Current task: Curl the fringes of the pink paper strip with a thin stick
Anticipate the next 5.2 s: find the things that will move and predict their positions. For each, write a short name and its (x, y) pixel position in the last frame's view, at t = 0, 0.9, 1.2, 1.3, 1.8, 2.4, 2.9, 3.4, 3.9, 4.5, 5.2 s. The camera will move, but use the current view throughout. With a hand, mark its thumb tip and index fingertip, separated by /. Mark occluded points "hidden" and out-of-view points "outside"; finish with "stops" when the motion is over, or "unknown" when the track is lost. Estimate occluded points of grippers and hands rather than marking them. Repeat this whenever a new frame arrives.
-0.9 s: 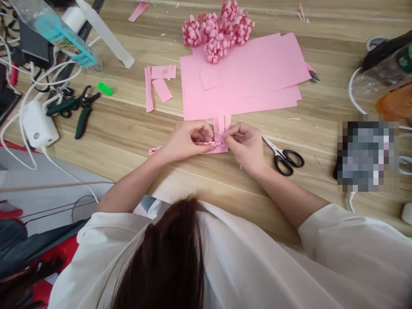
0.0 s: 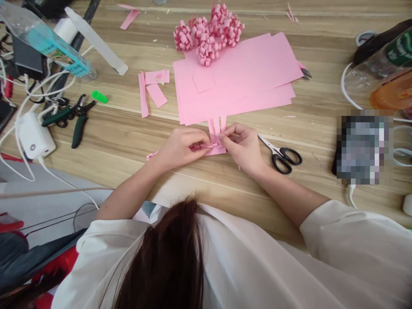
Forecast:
fringed pink paper strip: (212, 149) (212, 147) (197, 155) (194, 157) (195, 160) (197, 162) (197, 162) (196, 164) (197, 165) (196, 165) (194, 167)
thin wooden stick: (218, 136) (223, 131) (217, 138) (213, 141) (216, 137) (215, 139) (213, 139) (212, 139) (213, 139) (213, 139) (211, 142)
left hand: (212, 149)/(208, 151) (210, 148)/(203, 147) (208, 136)/(208, 127) (209, 138)/(209, 129) (209, 138)/(211, 137) (212, 141)/(214, 142) (212, 143)/(213, 144) (208, 141)/(209, 143) (208, 141)/(212, 145) (211, 144)/(212, 145) (210, 146)/(200, 144)
right hand: (219, 137)/(222, 140) (220, 137)/(223, 140) (217, 143)/(220, 146) (214, 146)/(217, 148) (219, 140)/(221, 142) (214, 140)/(214, 142) (213, 139)/(211, 144) (213, 140)/(211, 144) (213, 138)/(213, 143) (214, 140)/(213, 144) (213, 143)/(210, 147)

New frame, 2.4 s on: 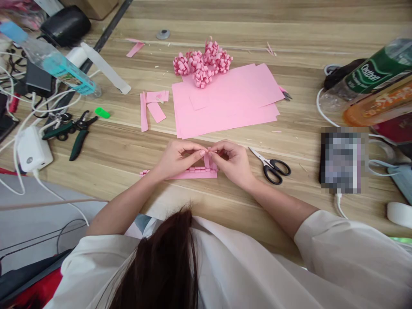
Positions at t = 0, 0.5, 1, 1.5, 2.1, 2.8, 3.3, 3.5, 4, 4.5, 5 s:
left hand: (207, 155)/(209, 155) (207, 156)/(208, 157) (203, 154)/(205, 156) (204, 154)/(207, 158) (206, 157)/(207, 158) (205, 159)/(196, 157) (203, 160)/(195, 161) stops
right hand: (209, 153)/(209, 155) (208, 152)/(207, 157) (208, 153)/(206, 157) (208, 152)/(208, 156) (209, 153)/(208, 157) (208, 156)/(206, 160) stops

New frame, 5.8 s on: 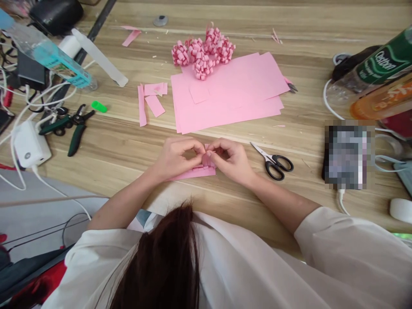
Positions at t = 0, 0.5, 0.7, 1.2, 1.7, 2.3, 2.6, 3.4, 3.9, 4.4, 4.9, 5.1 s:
left hand: (202, 152)/(202, 157) (206, 156)/(201, 153) (208, 155)/(198, 150) (204, 156)/(195, 149) (206, 155)/(195, 148) (208, 155)/(193, 147) (207, 156)/(192, 150) (207, 156)/(194, 148) (209, 157)/(198, 149) stops

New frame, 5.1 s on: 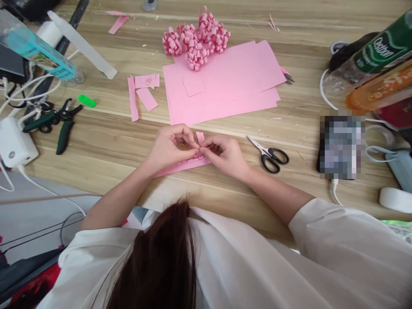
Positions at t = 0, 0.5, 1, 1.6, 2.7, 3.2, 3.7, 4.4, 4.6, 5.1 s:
fringed pink paper strip: (187, 165) (187, 164) (186, 165) (192, 162) (197, 158) (193, 151) (196, 149) (196, 152) (193, 154) (199, 162)
thin wooden stick: (202, 149) (201, 147) (201, 148) (202, 148) (204, 150) (352, 106) (389, 154) (275, 150) (201, 149) (205, 160)
left hand: (201, 153)/(191, 146) (204, 151)/(193, 146) (205, 152)/(193, 146) (208, 155)/(194, 148) (204, 155)/(198, 151) (200, 151)/(200, 154) (196, 146)/(202, 148) (199, 152)/(197, 150) (200, 155)/(192, 148) (209, 165)/(196, 157)
right hand: (201, 150)/(199, 154) (202, 147)/(200, 152) (201, 149)/(200, 153) (203, 148)/(202, 152) (204, 150)/(204, 151) (333, 113)/(335, 104) (390, 172)/(410, 157) (280, 147)/(276, 143) (206, 150)/(204, 148) (206, 160)/(206, 162)

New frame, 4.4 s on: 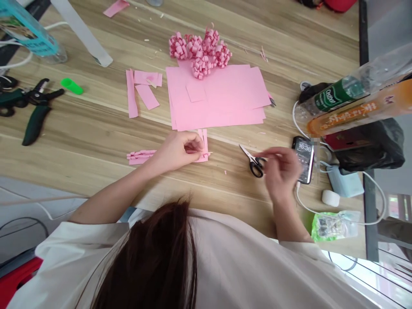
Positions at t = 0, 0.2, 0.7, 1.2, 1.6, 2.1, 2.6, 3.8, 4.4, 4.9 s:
fringed pink paper strip: (200, 155) (197, 157) (203, 165) (204, 162) (205, 163) (206, 162) (206, 166) (192, 174) (194, 177) (192, 180)
thin wooden stick: (264, 159) (205, 154) (207, 163) (208, 164) (209, 162) (212, 161) (209, 162) (218, 150) (214, 157) (211, 160)
left hand: (203, 156)/(201, 154) (204, 159)/(197, 152) (212, 168)/(201, 161) (214, 168)/(204, 162) (213, 169)/(207, 162) (211, 165)/(201, 157) (206, 168)/(197, 159) (213, 161)/(208, 156) (216, 160)/(211, 161) (212, 162)/(208, 164)
right hand: (268, 157)/(265, 154) (211, 155)/(208, 153) (209, 163)/(208, 166) (212, 163)/(211, 167) (213, 162)/(212, 165) (216, 161)/(218, 165) (213, 161)/(213, 165) (221, 155)/(219, 159) (215, 160)/(213, 162) (213, 162)/(209, 164)

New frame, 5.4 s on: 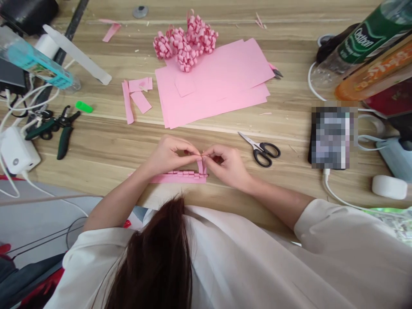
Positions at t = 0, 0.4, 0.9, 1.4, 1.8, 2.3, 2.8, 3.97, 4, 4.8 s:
left hand: (204, 159)/(200, 160) (200, 160)/(197, 162) (199, 156)/(196, 157) (200, 157)/(193, 157) (200, 158)/(199, 159) (199, 159)/(200, 162) (198, 158)/(200, 161) (196, 153)/(194, 151) (197, 153)/(193, 150) (202, 156)/(187, 150)

